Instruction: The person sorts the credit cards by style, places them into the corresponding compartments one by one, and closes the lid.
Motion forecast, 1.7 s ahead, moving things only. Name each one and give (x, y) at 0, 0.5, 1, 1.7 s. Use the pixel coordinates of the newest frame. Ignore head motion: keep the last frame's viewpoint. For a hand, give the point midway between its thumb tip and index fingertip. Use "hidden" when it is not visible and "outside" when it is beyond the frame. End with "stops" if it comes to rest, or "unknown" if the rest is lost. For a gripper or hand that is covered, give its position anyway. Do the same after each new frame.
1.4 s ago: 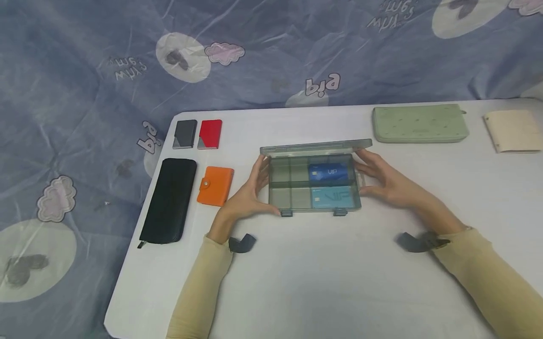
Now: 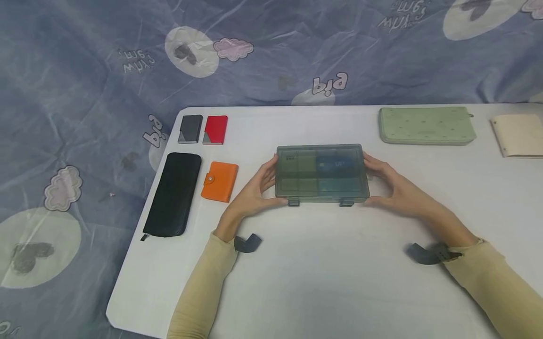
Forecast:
right hand: (372, 184) (365, 186) (359, 187) (356, 187)

